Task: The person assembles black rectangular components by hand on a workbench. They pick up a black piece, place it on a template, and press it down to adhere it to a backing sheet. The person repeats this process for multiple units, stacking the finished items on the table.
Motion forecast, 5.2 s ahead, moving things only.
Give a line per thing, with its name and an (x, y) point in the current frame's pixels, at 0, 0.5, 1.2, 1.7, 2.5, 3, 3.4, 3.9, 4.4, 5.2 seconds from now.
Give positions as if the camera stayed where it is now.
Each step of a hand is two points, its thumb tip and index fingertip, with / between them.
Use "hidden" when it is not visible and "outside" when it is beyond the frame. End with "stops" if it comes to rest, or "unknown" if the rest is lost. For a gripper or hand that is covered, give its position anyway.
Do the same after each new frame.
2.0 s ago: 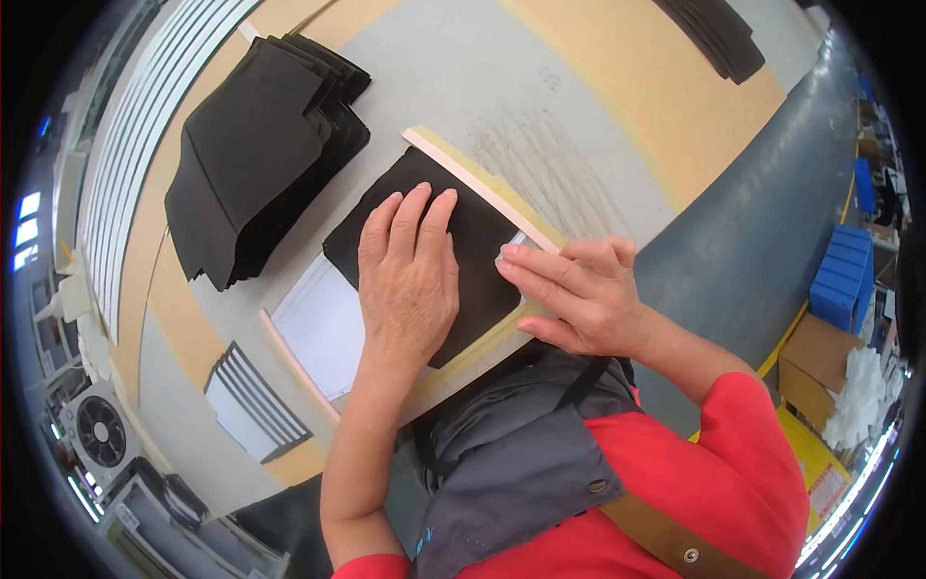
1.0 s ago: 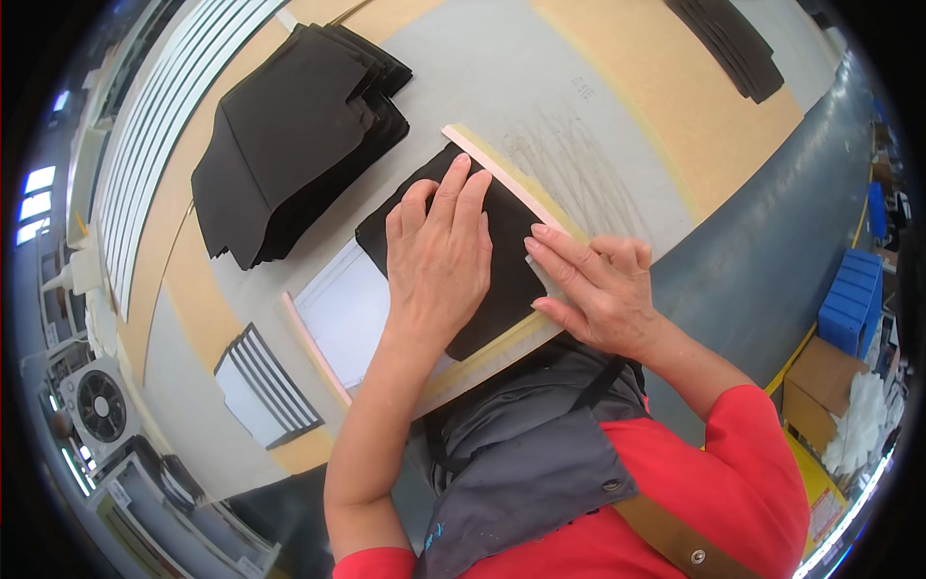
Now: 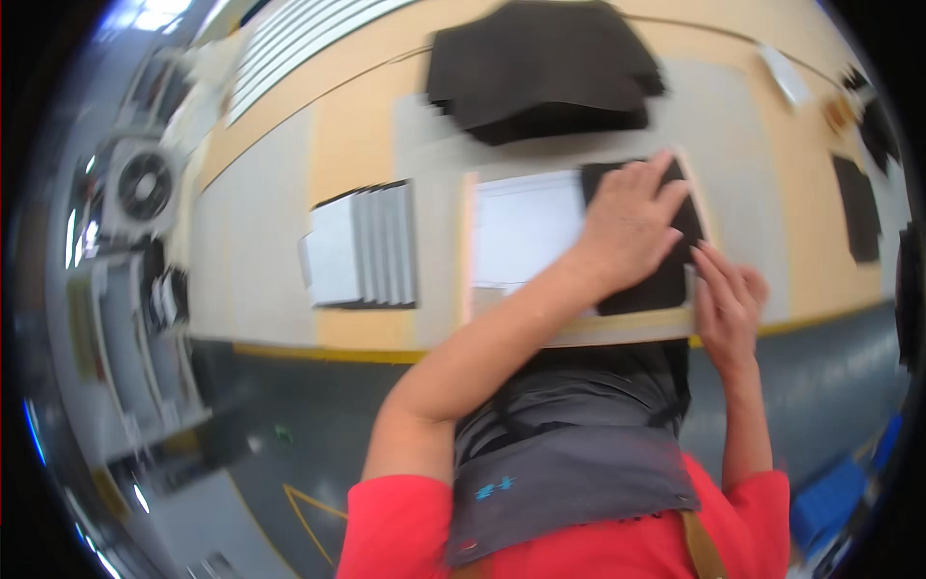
black notched panel with white backing: (333, 252) (354, 248) (310, 268) (366, 322) (522, 309) (541, 279) (526, 286) (466, 229) (512, 229) (520, 236)
left hand: (674, 234)/(684, 187) (328, 258)/(307, 248) (270, 286)/(260, 272) (365, 436)/(368, 458) (488, 364)/(485, 344) (491, 312)/(469, 273) (540, 318)/(533, 291) (448, 252)/(442, 230) (499, 246)/(493, 229) (513, 248)/(504, 235)
right hand: (709, 284)/(702, 251) (724, 261)/(718, 222) (696, 267)/(686, 229) (459, 351)/(416, 284) (597, 350)/(601, 294) (574, 314)/(579, 263) (590, 281)/(606, 261) (643, 315)/(645, 254) (634, 328)/(638, 270) (632, 329)/(635, 271)

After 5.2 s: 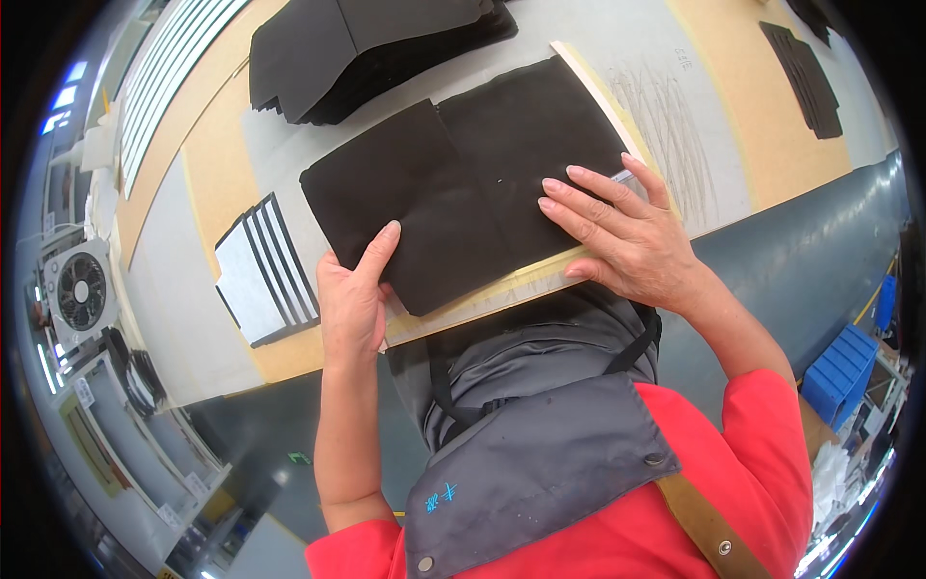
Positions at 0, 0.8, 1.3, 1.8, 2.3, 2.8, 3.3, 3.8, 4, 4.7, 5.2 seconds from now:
left hand: (394, 226)/(386, 212) (397, 227)/(387, 211) (395, 219)/(390, 208) (398, 220)/(387, 207) (401, 222)/(392, 211) (401, 221)/(398, 211) (402, 224)/(396, 212) (380, 236)/(361, 214) stops

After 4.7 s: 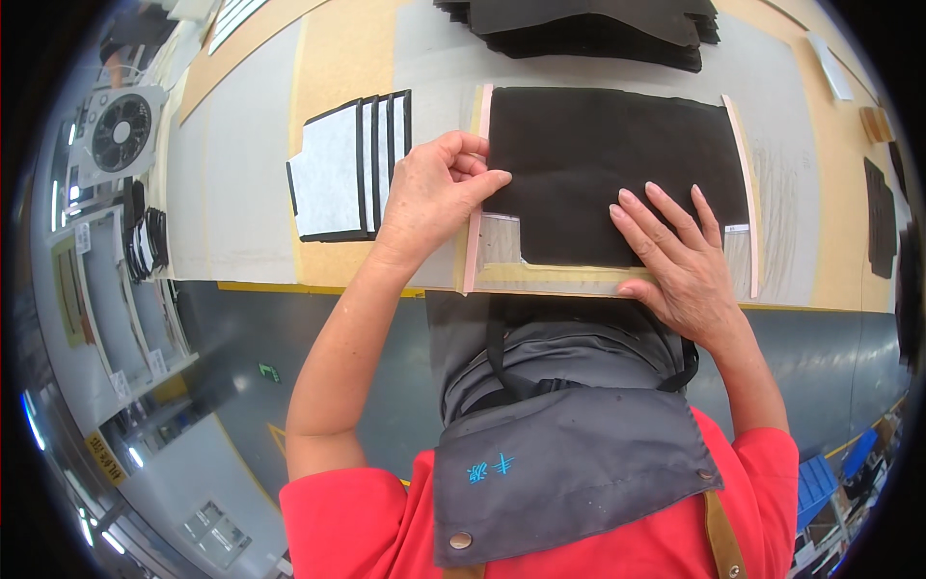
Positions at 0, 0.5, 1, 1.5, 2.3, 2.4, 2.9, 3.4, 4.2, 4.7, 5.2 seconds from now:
black notched panel with white backing: (554, 171) (555, 171) (554, 171) (553, 172) (549, 153) stops
left hand: (500, 176)/(487, 156) (501, 178)/(488, 160) (499, 178)/(481, 154) (503, 176)/(477, 147) (495, 180)/(509, 151) (493, 185)/(516, 161) (488, 186)/(506, 159) (584, 221)/(599, 196) (606, 241)/(590, 184) (616, 201)/(615, 156) (595, 157)/(623, 128)

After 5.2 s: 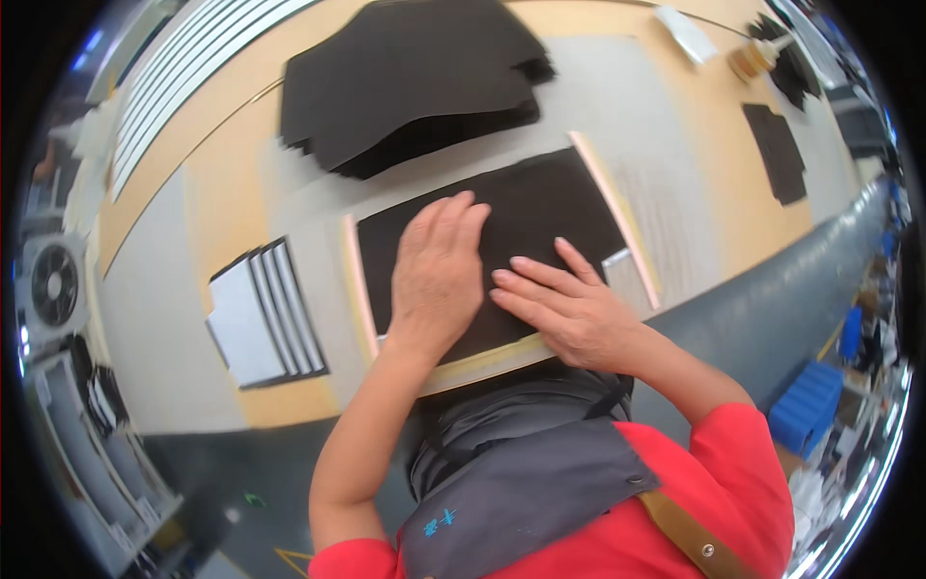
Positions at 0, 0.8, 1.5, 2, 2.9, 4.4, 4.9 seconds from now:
left hand: (462, 243)/(480, 207) (456, 258)/(480, 210) (469, 254)/(481, 209) (478, 262)/(479, 208) (477, 327)/(500, 292) (511, 373)/(523, 326) (512, 373)/(524, 332)
right hand: (541, 317)/(504, 291) (544, 322)/(502, 299) (552, 302)/(509, 276) (528, 214)/(479, 184) (521, 209)/(475, 183) (488, 234)/(466, 183) (545, 372)/(515, 308)

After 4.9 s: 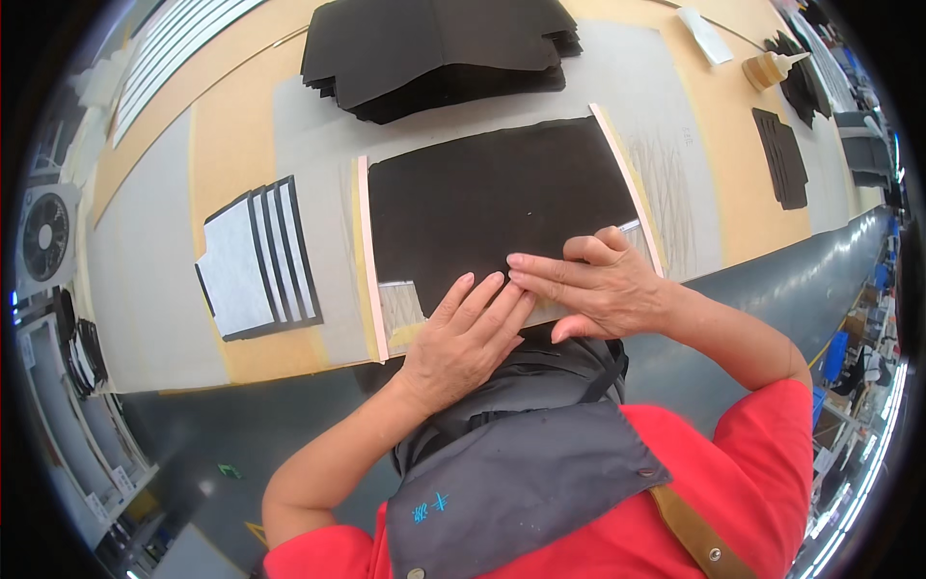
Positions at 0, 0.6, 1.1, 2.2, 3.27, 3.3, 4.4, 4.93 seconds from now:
black notched panel: (564, 200) (564, 200) (567, 204) (563, 231) (483, 20) stops
black notched panel with white backing: (434, 221) (434, 221) (434, 221) (435, 240) (383, 37) stops
black notched panel: (789, 159) (789, 159) (789, 159) (789, 159) (782, 159) (781, 163) (834, 155) (549, 195)
left hand: (511, 340)/(529, 296) (517, 346)/(529, 290) (522, 225)/(494, 150) (395, 197)/(317, 162) (764, 570)/(776, 544) (777, 578)/(790, 545) (596, 262)/(614, 227) (490, 215)/(449, 169)
right hand: (549, 336)/(523, 269) (582, 92)/(574, 78) (587, 127)/(592, 114) (600, 192)/(601, 170) (790, 155)/(799, 152) (799, 167)/(808, 165) (876, 192)/(875, 185) (594, 191)/(604, 155)

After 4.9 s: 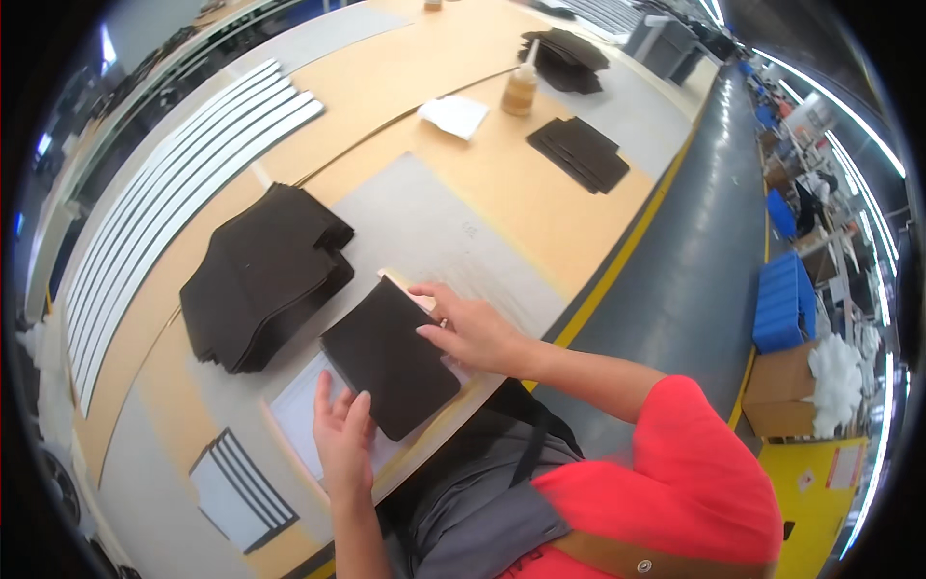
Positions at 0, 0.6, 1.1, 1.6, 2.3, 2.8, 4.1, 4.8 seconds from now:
left hand: (361, 393)/(325, 368) (411, 357)/(406, 325) (415, 362)/(411, 329) (413, 359)/(411, 327) stops
right hand: (424, 330)/(418, 296) (437, 333)/(427, 306) (477, 338)/(464, 315) (471, 376)/(456, 343) (490, 344)/(474, 329) (476, 366)/(457, 342) (491, 346)/(478, 335) (480, 353)/(461, 335)

